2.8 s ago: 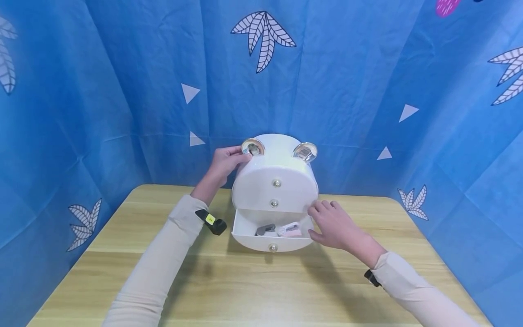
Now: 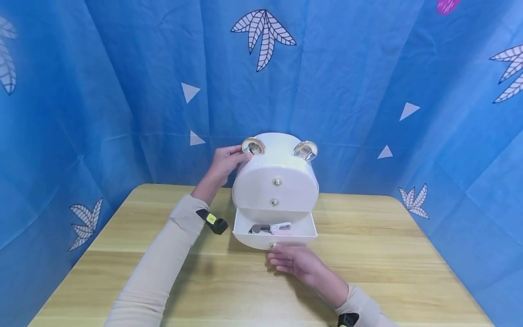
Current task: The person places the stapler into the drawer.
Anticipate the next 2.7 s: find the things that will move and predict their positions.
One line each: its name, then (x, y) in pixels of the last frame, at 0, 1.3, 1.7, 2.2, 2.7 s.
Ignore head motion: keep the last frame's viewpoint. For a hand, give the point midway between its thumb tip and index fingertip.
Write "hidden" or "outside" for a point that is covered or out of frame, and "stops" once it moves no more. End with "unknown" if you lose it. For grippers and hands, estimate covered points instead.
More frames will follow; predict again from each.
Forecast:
white drawer with pearl knob: (275, 236) (274, 225) (274, 221) (273, 217) (273, 215)
right hand: (269, 250) (268, 235) (268, 229) (268, 223) (269, 222)

